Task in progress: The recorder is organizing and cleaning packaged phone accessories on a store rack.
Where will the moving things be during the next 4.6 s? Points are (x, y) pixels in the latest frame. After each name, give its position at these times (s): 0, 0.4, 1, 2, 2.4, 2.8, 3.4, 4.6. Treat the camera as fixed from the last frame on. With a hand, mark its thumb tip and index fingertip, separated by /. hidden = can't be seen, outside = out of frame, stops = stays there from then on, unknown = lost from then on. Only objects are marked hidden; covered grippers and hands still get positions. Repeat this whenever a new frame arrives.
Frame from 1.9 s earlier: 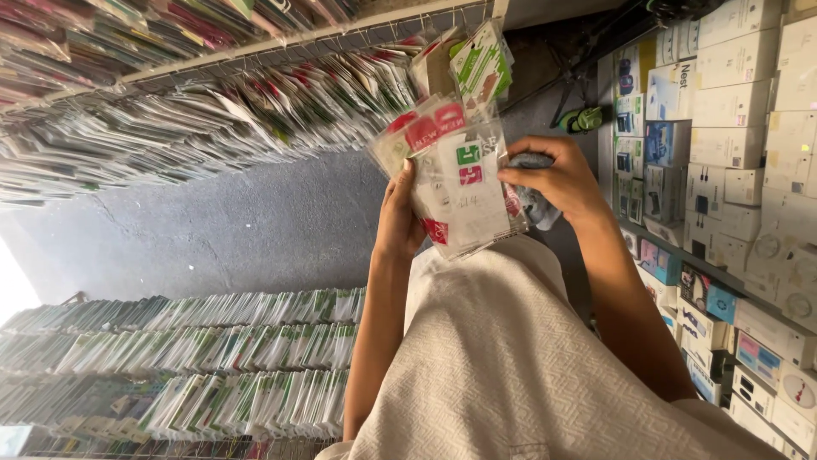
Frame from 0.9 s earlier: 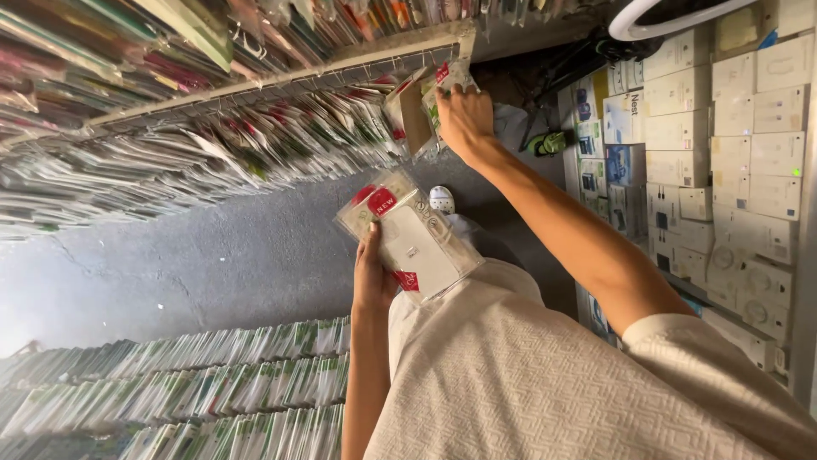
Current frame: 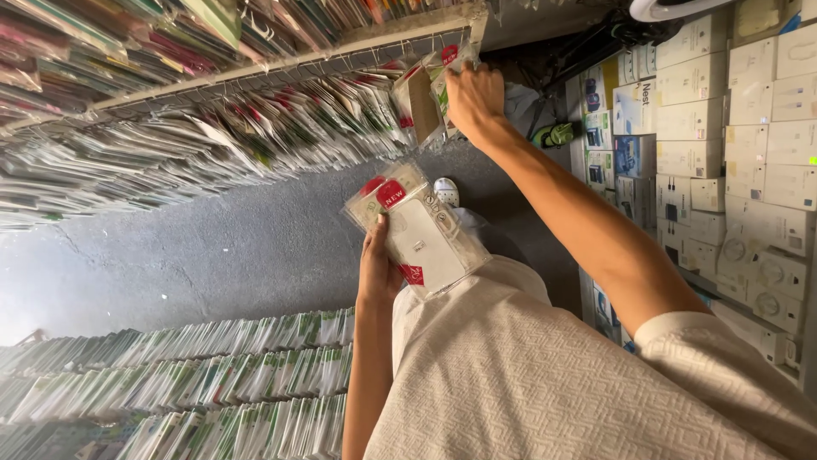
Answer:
stack of packaged phone cases: (417, 230) (417, 232) (425, 261) (335, 258) (294, 258) (321, 257) (319, 259) (339, 269)
gray cleaning cloth: (517, 105) (518, 100) (472, 246) (269, 291) (302, 280) (351, 283) (358, 283) (270, 257)
clear phone case packet with red label: (449, 79) (455, 80) (466, 98) stops
clear phone case packet with red label: (423, 233) (422, 234) (428, 266) (339, 261) (300, 260) (327, 261) (311, 270) (344, 270)
left hand: (378, 221)/(394, 216) (379, 223)/(394, 217) (409, 236)/(411, 232) (293, 244)/(336, 237) (241, 232)/(294, 218) (281, 232)/(312, 222) (277, 231)/(314, 221) (308, 246)/(323, 228)
right hand: (463, 93)/(452, 75) (463, 97)/(462, 96) (436, 265)/(453, 232) (297, 302)/(257, 286) (326, 296)/(291, 281) (329, 269)/(338, 250) (329, 261)/(343, 253) (284, 233)/(278, 220)

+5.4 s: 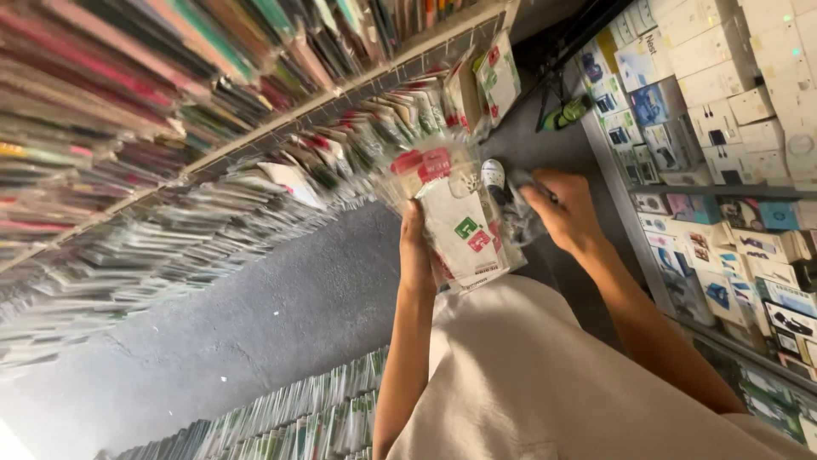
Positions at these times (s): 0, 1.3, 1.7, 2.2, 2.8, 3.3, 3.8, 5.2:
stack of packaged phone cases: (453, 217) (505, 163) (461, 205) (466, 239) (453, 241) (462, 224) (427, 227) (470, 208)
gray cleaning cloth: (526, 211) (586, 116) (617, 84) (482, 64) (483, 86) (435, 197) (496, 264) (659, 193)
clear phone case packet with red label: (460, 220) (509, 171) (567, 103) (486, 69) (496, 69) stops
clear phone case packet with red label: hidden hidden (467, 205) (475, 237) (463, 239) (467, 226) (435, 229) (583, 176)
left hand: (413, 202)/(422, 191) (473, 146)/(481, 147) (422, 195)/(438, 191) (435, 233)/(440, 227) (422, 234)/(428, 230) (441, 212)/(447, 216) (401, 223)/(406, 212) (445, 199)/(459, 192)
right hand: (516, 194)/(540, 213) (545, 115)/(563, 105) (611, 65)/(613, 43) (486, 71)/(485, 45) (476, 94)/(484, 72) (456, 206)/(423, 193) (492, 255)/(488, 274) (623, 148)/(619, 114)

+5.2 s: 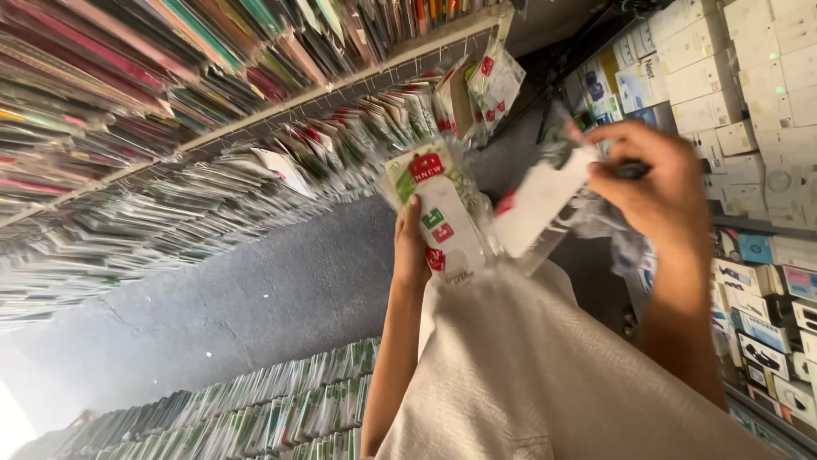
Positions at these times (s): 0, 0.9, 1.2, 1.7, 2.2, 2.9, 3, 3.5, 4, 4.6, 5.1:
stack of packaged phone cases: (440, 215) (474, 225) (457, 189) (466, 193) (493, 200) (473, 199) (469, 212) (478, 227) (451, 244) (414, 270) (420, 242)
gray cleaning cloth: (610, 224) (446, 165) (484, 215) (546, 184) (556, 178) (638, 86) (613, 74) (553, 63) hidden hidden (481, 158)
clear phone case packet with red label: (543, 198) (479, 227) (463, 192) (475, 199) (510, 199) (588, 86) (575, 75) (512, 58) (496, 61) (495, 78) (501, 77)
clear phone case packet with red label: (444, 217) hidden hidden hidden hidden (482, 203) (478, 215) (486, 228) (457, 244) (422, 273) (427, 245)
left hand: (416, 203)/(433, 197) (439, 188)/(458, 178) (414, 182)/(446, 173) (433, 175)/(442, 170) (465, 184)/(479, 183) (442, 198)/(446, 195) (438, 213)/(443, 209) (445, 225)/(450, 221) (420, 239)/(433, 234) (388, 255)/(398, 255) (400, 231)/(408, 240)
right hand: (582, 177)/(582, 143) (462, 172)/(444, 144) (479, 234)/(450, 217) (519, 191)/(535, 163) (534, 179)/(538, 168) (613, 80)/(606, 66) (598, 74)/(593, 57) (497, 76)/(497, 48) (484, 73)/(487, 41) (477, 87)/(488, 74) (470, 142)/(475, 126)

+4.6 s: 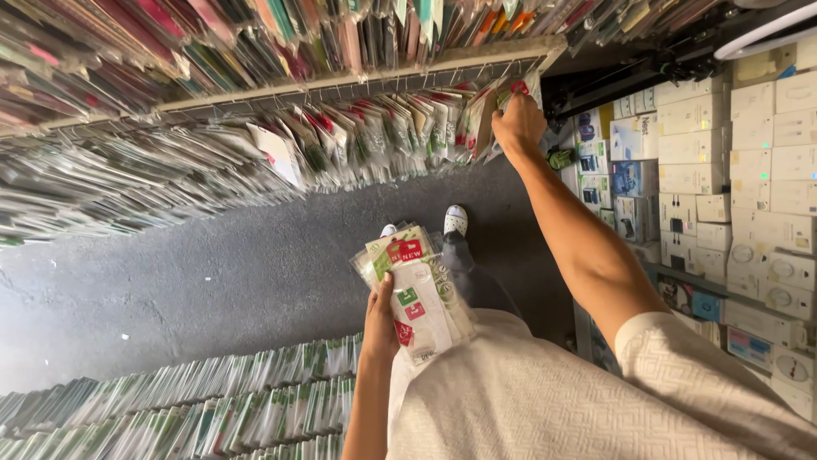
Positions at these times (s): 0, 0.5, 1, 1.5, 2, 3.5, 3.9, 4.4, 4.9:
stack of packaged phone cases: (415, 294) (425, 265) (404, 263) (434, 233) (464, 242) (449, 241) (442, 241) (432, 246) (433, 241)
gray cleaning cloth: hidden (517, 196) (391, 233) (517, 270) (548, 261) (521, 261) (582, 244) (566, 113) (557, 112)
clear phone case packet with red label: (423, 298) (431, 269) (408, 266) (440, 238) (490, 248) (467, 265) (538, 230) (530, 81) (523, 88)
left hand: (390, 274)/(399, 275) (406, 251)/(411, 260) (373, 234)/(394, 226) (397, 206)/(412, 207) (439, 215)/(448, 220) (428, 221)/(435, 217) (415, 219)/(425, 220) (399, 233)/(410, 232) (402, 228)/(413, 231)
right hand: (500, 113)/(512, 102) (510, 178)/(518, 162) (393, 245)/(369, 220) (516, 252)/(504, 241) (529, 236)/(540, 226) (491, 238)/(507, 219) (565, 209)/(574, 204) (515, 90)/(514, 71) (506, 90)/(508, 69)

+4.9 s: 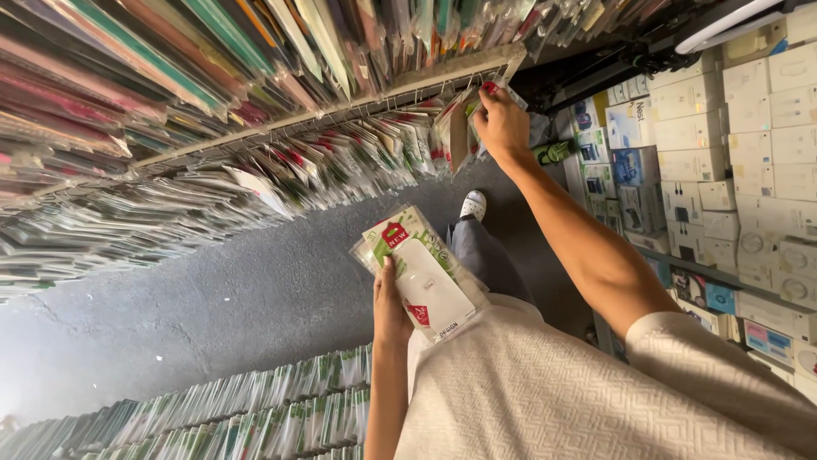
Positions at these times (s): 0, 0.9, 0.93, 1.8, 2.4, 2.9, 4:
stack of packaged phone cases: (419, 273) (439, 281) (438, 293) (427, 310) (425, 295) (433, 307) (423, 270)
gray cleaning cloth: (536, 128) (454, 244) (443, 251) (474, 309) (557, 331) (446, 273) (578, 253)
clear phone case packet with red label: (425, 277) (442, 290) (442, 305) (430, 331) (460, 340) (441, 317) (534, 236)
green and white phone case packet: hidden hidden hidden hidden (425, 295) (411, 289) (423, 270)
left hand: (385, 265)/(398, 265) (416, 257)/(420, 269) (418, 261)/(426, 274) (403, 285)/(409, 280) (403, 279)/(410, 289) (407, 285)/(417, 291) (395, 258)/(401, 253)
right hand: (481, 111)/(481, 89) (448, 246)/(449, 220) (434, 252)/(430, 228) (444, 294)/(461, 274) (463, 315)/(463, 276) (438, 271)/(440, 262) (554, 217)/(561, 201)

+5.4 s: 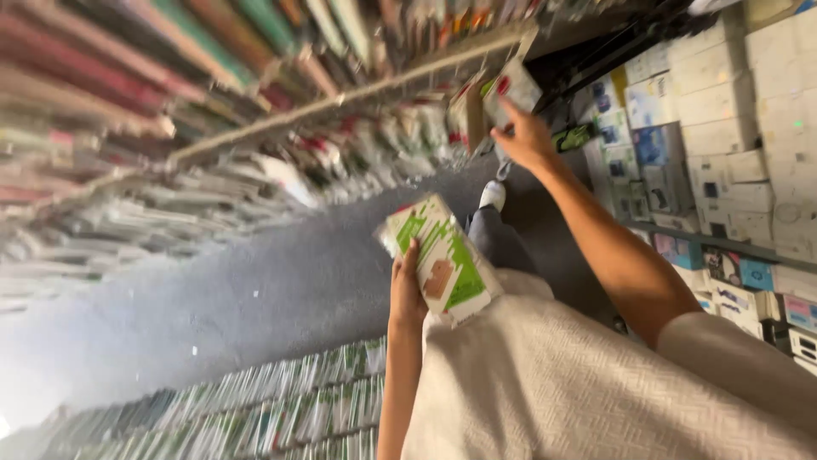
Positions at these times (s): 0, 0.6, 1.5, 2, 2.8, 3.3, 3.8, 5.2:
stack of packaged phone cases: (438, 259) (406, 256) (402, 271) (416, 275) (449, 280) (426, 267) (467, 266) (476, 241)
gray cleaning cloth: (506, 156) (407, 280) (429, 305) (450, 299) (450, 319) (462, 298) (527, 259) (567, 116)
green and white phone case packet: (439, 259) (406, 256) (397, 272) (409, 277) (436, 260) (418, 256) (467, 259) (515, 93)
left hand: (413, 246)/(419, 245) (369, 251)/(399, 238) (365, 259)/(392, 257) (376, 259)/(396, 262) (389, 250)/(431, 241) (384, 251)/(412, 241) (433, 235)/(439, 243) (435, 224)/(452, 226)
right hand: (495, 134)/(496, 101) (430, 288)/(398, 277) (412, 280)/(408, 252) (418, 280)/(422, 255) (412, 300)/(421, 245) (439, 298)/(413, 287) (517, 256)/(518, 248) (514, 129)/(517, 114)

